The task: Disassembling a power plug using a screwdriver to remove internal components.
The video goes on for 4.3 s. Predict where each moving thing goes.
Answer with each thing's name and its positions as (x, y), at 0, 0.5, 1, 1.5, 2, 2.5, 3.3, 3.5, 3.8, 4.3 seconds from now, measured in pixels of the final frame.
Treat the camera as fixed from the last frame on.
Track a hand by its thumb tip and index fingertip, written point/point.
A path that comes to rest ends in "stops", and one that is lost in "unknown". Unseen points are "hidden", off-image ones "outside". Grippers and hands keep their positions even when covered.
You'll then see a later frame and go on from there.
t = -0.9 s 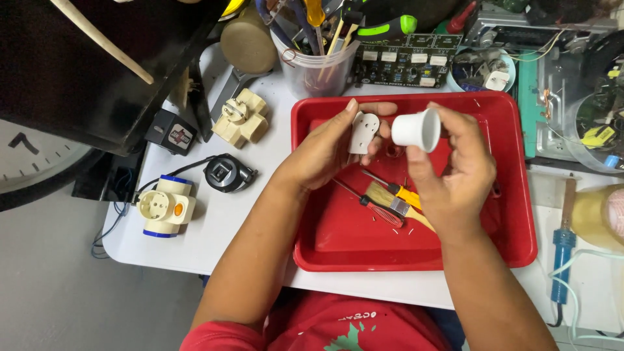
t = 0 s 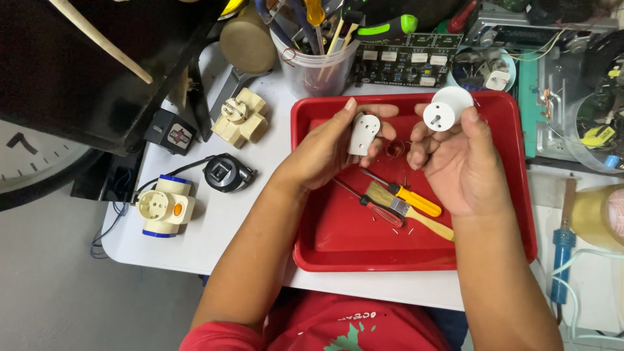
flat white plug plate with holes: (364, 134) (358, 126) (350, 136) (352, 136) hidden hidden (350, 133) (350, 133) (350, 133) hidden
white cup-shaped plug housing: (447, 108) (464, 103) (458, 96) (449, 107) (420, 119) (424, 117) (439, 141) stops
left hand: (355, 101)/(396, 110) (369, 125)/(369, 125) (359, 135)/(343, 134) (356, 144)/(342, 113) (401, 148)/(396, 129) (396, 141)/(394, 143) (383, 129)/(384, 126) (377, 123)/(381, 118) (381, 132)/(383, 124) (376, 130)/(377, 122)
right hand: (468, 111)/(420, 111) (487, 107)/(441, 104) (478, 101)/(431, 98) (462, 115)/(435, 105) (425, 127)/(417, 108) (427, 126)/(422, 107) (430, 154)/(453, 123) (484, 148)/(505, 119) (434, 229)/(448, 217) (431, 224)/(443, 213)

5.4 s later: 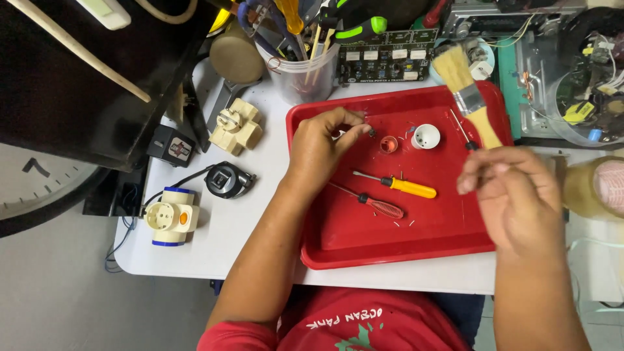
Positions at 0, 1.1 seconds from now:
wooden paintbrush with green tip: (473, 105) (409, 78)
left hand: (368, 129)/(363, 129) (370, 122)/(369, 118)
right hand: (494, 173)/(483, 162) (413, 130)/(401, 107)

